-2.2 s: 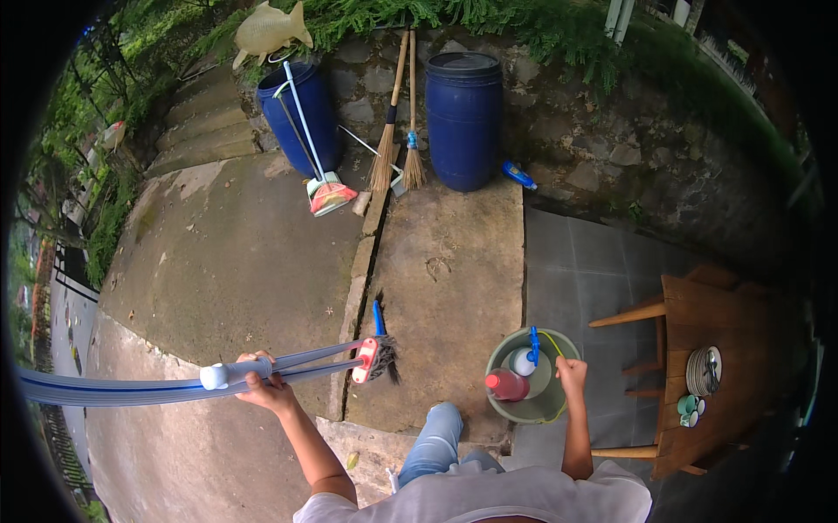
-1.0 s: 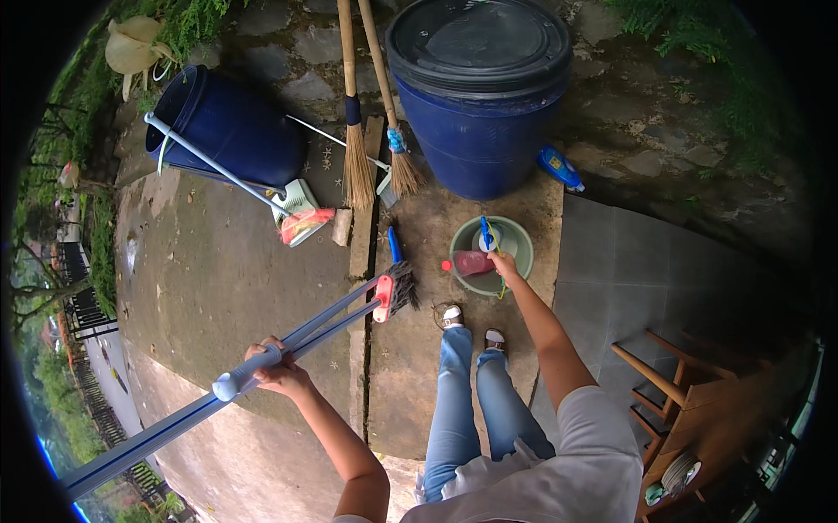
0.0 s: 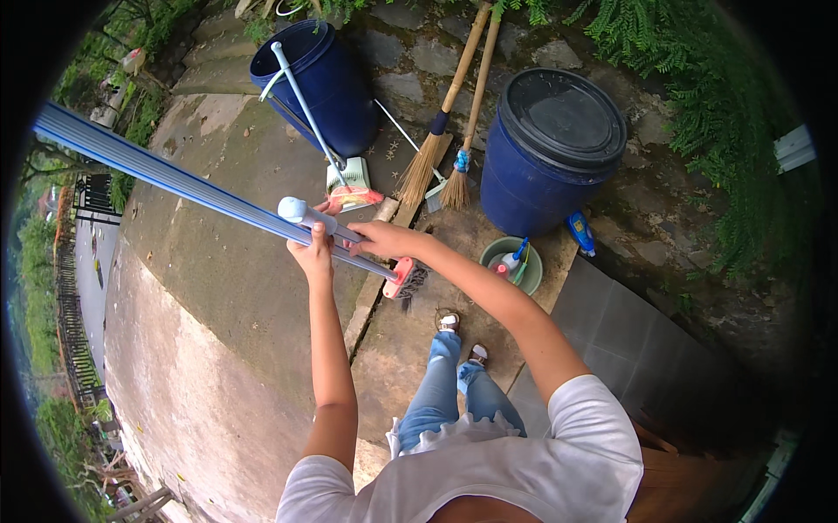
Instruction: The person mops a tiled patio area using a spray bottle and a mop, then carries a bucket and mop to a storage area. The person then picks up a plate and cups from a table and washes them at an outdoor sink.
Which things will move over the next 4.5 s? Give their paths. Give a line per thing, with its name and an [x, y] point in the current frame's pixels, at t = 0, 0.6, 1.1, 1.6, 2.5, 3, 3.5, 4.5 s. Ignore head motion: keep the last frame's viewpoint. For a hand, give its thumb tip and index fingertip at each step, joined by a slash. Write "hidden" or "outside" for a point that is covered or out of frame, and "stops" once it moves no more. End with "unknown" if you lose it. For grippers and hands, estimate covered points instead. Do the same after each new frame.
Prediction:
mop with blue striped handle and pink head: [295, 234] [214, 280] [220, 247] [229, 235] [221, 235] [272, 143] [373, 128] [411, 102]
broom with blue head and light blue handle: [343, 235] [355, 135] [321, 121] [314, 125] [314, 113] stops
left hand: [315, 218]/[323, 208] [227, 258]/[246, 266] [254, 211]/[268, 226] [258, 197]/[273, 210] [251, 197]/[264, 212] [296, 142]/[304, 161] [390, 164]/[387, 168] [404, 158]/[395, 157]
right hand: [353, 253]/[353, 243] [328, 99]/[336, 96] [294, 98]/[302, 97] [287, 98]/[296, 98] [292, 88]/[302, 77] [236, 100]/[235, 100] [357, 55]/[360, 83] [402, 83]/[409, 80]

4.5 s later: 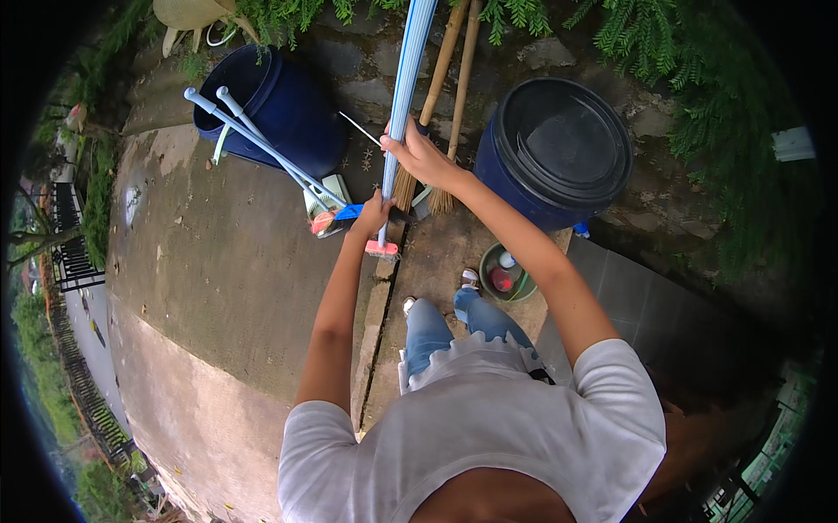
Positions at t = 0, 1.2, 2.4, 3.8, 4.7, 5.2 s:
mop with blue striped handle and pink head: [394, 144] [544, 176] [560, 182] [561, 182] [524, 168] [521, 165]
left hand: [394, 199]/[383, 198] [554, 213]/[548, 204] [569, 227]/[563, 205] [551, 227]/[539, 200] [551, 213]/[531, 186] [551, 221]/[531, 191]
right hand: [387, 140]/[391, 129] [651, 155]/[620, 116] [586, 210]/[598, 194] [570, 216]/[599, 194] [549, 209]/[574, 189] [554, 221]/[583, 204]

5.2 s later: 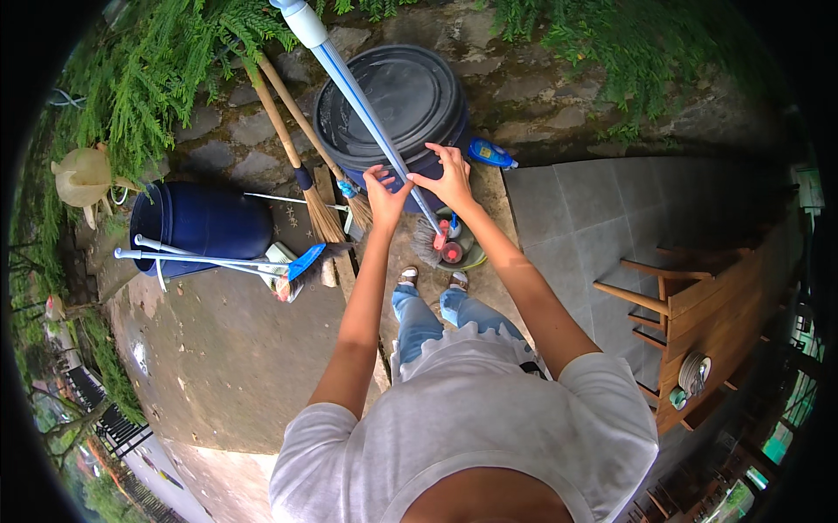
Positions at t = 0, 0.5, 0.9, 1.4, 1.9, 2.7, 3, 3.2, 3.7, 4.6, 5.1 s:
left hand: [413, 179]/[380, 167] [411, 204]/[380, 192] [358, 302]/[355, 295] [469, 269]/[474, 265] [508, 394]/[508, 389] [555, 422]/[554, 417] [558, 424]/[555, 418] [513, 416]/[507, 413] [576, 398]/[573, 394] [685, 361]/[683, 350] [684, 376]/[691, 357]
right hand: [412, 178]/[431, 144] [505, 307]/[519, 310] [487, 375]/[487, 377] [416, 429]/[411, 426] [422, 444]/[419, 439] [481, 483]/[477, 478] [511, 486]/[507, 482] [514, 489]/[509, 485] [576, 450]/[575, 448] [702, 374]/[704, 368] [684, 372]/[693, 364]

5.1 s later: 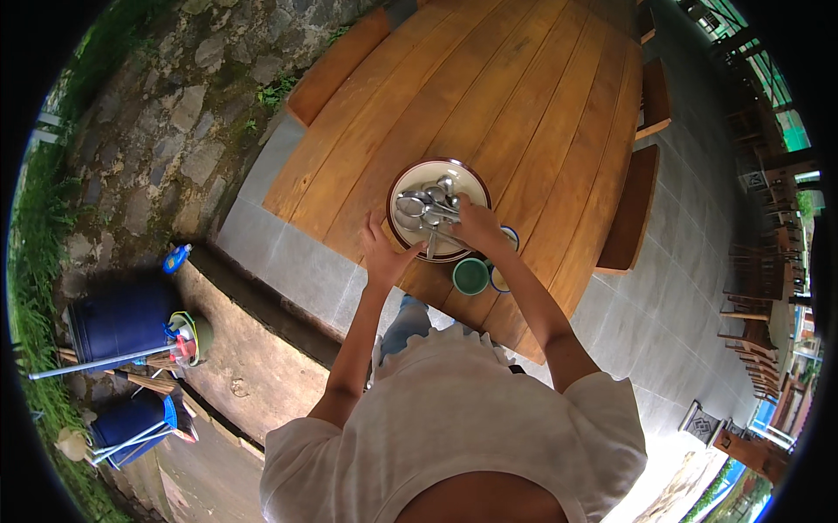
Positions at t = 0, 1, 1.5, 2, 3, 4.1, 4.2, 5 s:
bunch of metal spoons and forks: [432, 208] [554, 231] [529, 251] [535, 253] [545, 261] stops
cream plate with brown rim: [439, 207] [439, 207] [439, 207] [439, 207] [439, 208] [452, 235] [451, 236] [343, 229]
left hand: [422, 242]/[379, 211] [470, 277]/[463, 245] [475, 284]/[481, 279] [394, 251]/[400, 248] [392, 206]/[384, 198] [399, 213]/[416, 210] [395, 215]/[414, 210] [285, 251]/[300, 230]
right hand: [445, 228]/[463, 194] [541, 261]/[573, 239] [515, 272]/[547, 257] [514, 279]/[534, 256] [483, 216]/[491, 202] [500, 206]/[493, 200] [500, 206]/[492, 199] [469, 224]/[488, 210]

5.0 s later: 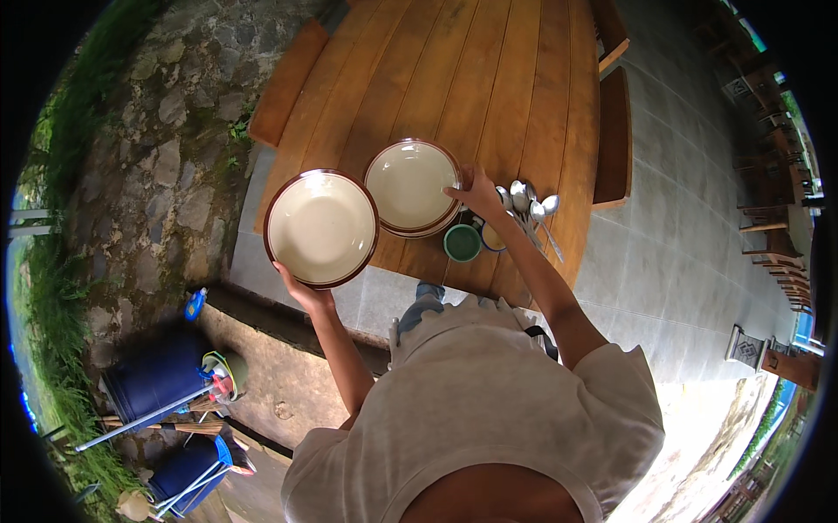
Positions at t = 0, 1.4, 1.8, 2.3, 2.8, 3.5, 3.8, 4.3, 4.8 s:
cream plate with brown rim: [322, 229] [330, 214] [321, 221] [370, 184] [563, 270] [643, 429] [663, 429] [685, 458] [671, 493]
pair of green-and-white enamel mugs: [491, 231] [492, 211] [506, 205] [541, 225] [582, 372] [599, 477] [613, 480] [644, 492] [624, 520]
left hand: [274, 264]/[286, 242] [280, 250]/[288, 229] [274, 259]/[283, 236] [310, 205]/[326, 186] [519, 218]/[533, 216] [660, 397]/[655, 390] [678, 401]/[672, 400] [700, 439]/[693, 438] [684, 478]/[678, 477]
right hand: [447, 192]/[464, 174] [489, 219]/[485, 211] [502, 207]/[501, 197] [545, 231]/[549, 224] [576, 377]/[585, 370] [586, 474]/[594, 472] [603, 475]/[605, 475] [633, 489]/[632, 489] [616, 517]/[615, 518]

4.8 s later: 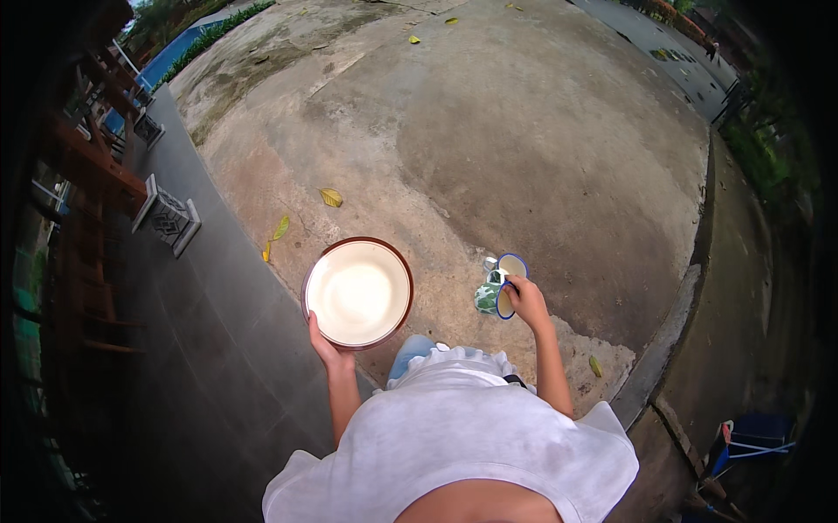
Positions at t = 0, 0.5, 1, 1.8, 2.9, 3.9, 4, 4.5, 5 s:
cream plate with brown rim: [357, 293] [364, 120] [367, 49] [338, 8] outside outside outside outside outside
pair of green-and-white enamel mugs: [500, 286] [454, 122] [454, 62] [390, 3] outside outside outside outside outside
left hand: [311, 314]/[325, 298] [329, 123]/[339, 124] [343, 47]/[348, 54] [326, 6]/[327, 13] outside outside outside outside outside
right hand: [507, 289]/[507, 282] [461, 122]/[460, 118] [457, 62]/[457, 60] [391, 2]/[390, 2] outside outside outside outside outside

